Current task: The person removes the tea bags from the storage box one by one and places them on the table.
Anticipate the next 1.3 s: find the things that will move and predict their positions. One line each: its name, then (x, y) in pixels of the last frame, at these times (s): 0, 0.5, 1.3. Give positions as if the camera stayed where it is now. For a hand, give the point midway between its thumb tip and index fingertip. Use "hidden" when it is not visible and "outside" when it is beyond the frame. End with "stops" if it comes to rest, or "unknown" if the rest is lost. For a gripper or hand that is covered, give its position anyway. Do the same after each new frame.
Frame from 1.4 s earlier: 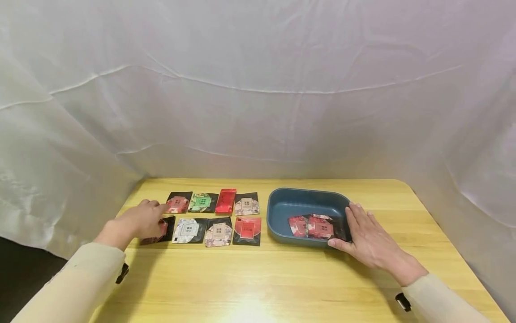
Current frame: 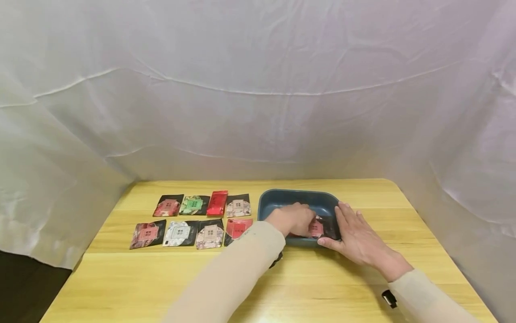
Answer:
pink-red and black tea bag: (318, 228) (317, 226) (304, 217)
left hand: (312, 230) (312, 224) (304, 215)

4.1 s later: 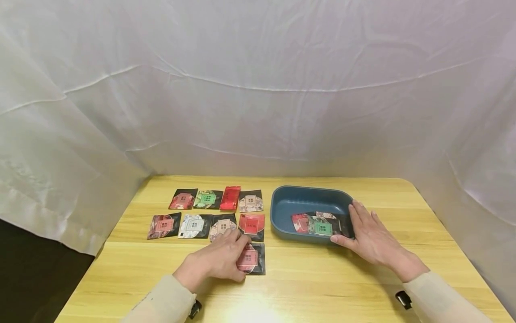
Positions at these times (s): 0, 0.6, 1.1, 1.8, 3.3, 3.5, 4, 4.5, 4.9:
green and black tea bag: (323, 228) (323, 228) (323, 228) (325, 228) (306, 216) (306, 216) (305, 215) (295, 208) (276, 211)
left hand: (249, 260) (250, 259) (278, 223) (322, 220) (303, 219) (304, 217) (306, 215) (293, 207) (274, 211)

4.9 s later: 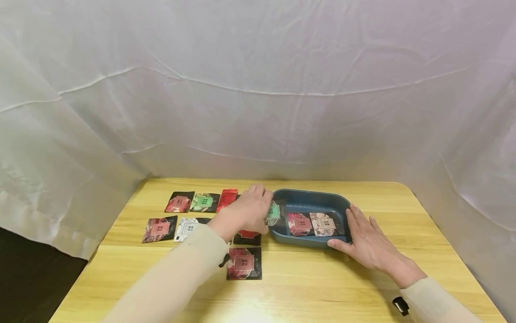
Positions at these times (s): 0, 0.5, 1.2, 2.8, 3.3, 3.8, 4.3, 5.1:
green and black tea bag: (273, 214) (248, 218) (213, 244) (210, 264) (205, 263) stops
left hand: (271, 215) (246, 219) (210, 245) (208, 265) (249, 232) (295, 214) (301, 225) (303, 222)

